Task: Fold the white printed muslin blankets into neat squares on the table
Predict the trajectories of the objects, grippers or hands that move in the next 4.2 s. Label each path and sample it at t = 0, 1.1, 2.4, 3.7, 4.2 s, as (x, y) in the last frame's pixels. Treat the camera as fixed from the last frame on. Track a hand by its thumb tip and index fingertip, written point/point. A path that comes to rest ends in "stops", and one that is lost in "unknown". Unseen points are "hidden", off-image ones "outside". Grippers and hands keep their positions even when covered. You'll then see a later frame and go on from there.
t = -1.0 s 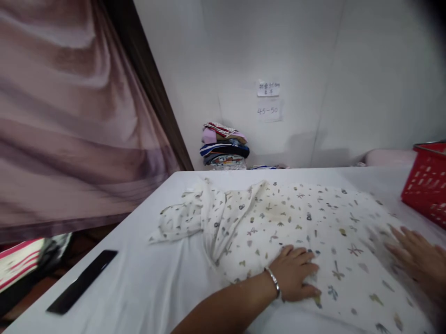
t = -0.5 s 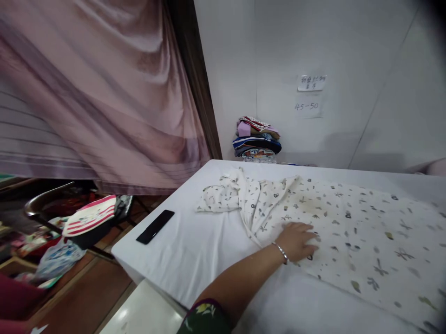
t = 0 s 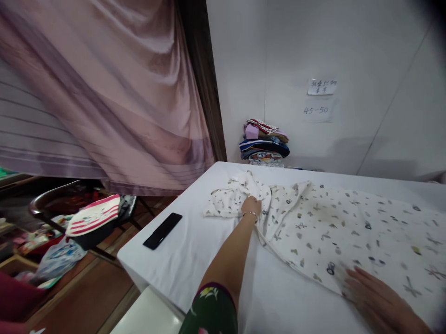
white printed muslin blanket: (352, 237) hidden (327, 231) (305, 232) (315, 233)

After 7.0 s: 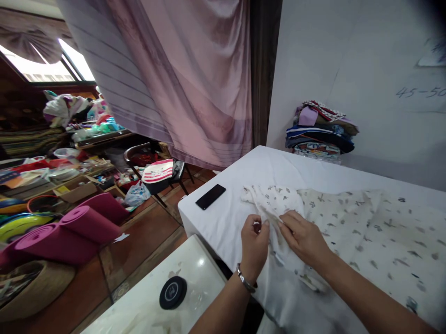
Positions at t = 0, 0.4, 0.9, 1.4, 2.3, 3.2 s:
white printed muslin blanket: (383, 241) (385, 244) (387, 246) (397, 252) (380, 245) (340, 237)
left hand: (268, 222)/(265, 225) (272, 227)/(272, 230) (274, 230)/(277, 233) (253, 212)/(255, 219) (203, 175)/(203, 179) (197, 191)/(198, 192)
right hand: (282, 224)/(279, 227) (278, 230)/(270, 222) (277, 233)/(267, 218) (275, 243)/(269, 218) (293, 262)/(285, 251) (274, 261)/(266, 255)

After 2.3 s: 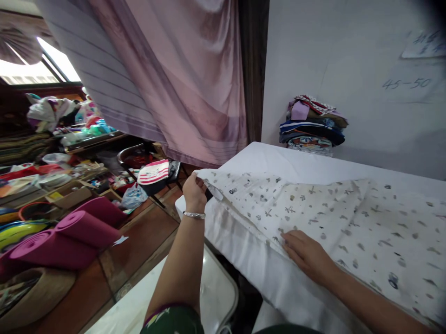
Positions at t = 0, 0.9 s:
white printed muslin blanket: (362, 227) (330, 223)
left hand: (198, 173)/(198, 176) (193, 189)/(194, 189)
right hand: (286, 249)/(279, 240) (269, 249)/(262, 245)

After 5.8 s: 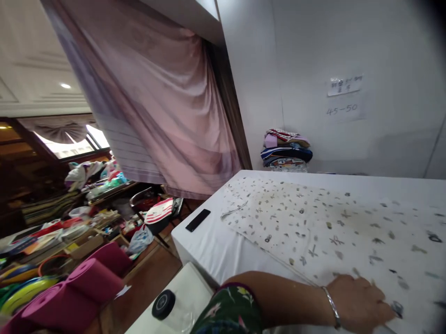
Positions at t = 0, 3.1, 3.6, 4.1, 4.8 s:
white printed muslin blanket: (341, 232) hidden (314, 211) (315, 208) (319, 210)
left hand: (378, 318)/(384, 318) (349, 268)/(379, 273) (358, 266)/(375, 275) (349, 268)/(377, 279) (349, 268)/(377, 279)

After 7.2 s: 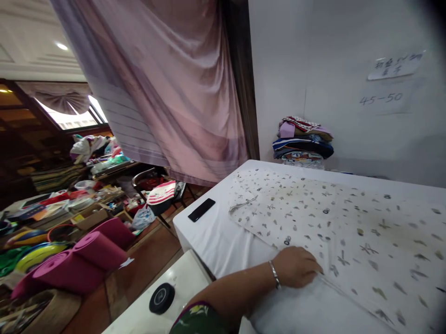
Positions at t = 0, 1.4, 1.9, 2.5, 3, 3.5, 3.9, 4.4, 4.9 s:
white printed muslin blanket: (348, 227) hidden (367, 240) outside outside outside outside outside outside

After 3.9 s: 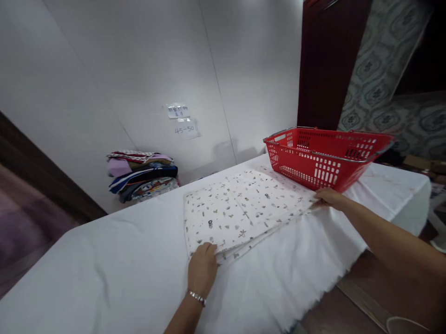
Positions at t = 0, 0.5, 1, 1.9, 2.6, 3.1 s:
white printed muslin blanket: (244, 207) (240, 207) (239, 208) (236, 212) (226, 229) (220, 210)
left hand: (209, 256)/(217, 249) (205, 261)/(213, 254) (201, 269)/(204, 258) (163, 281)/(164, 268) (119, 302)/(128, 289) (111, 261)/(119, 247)

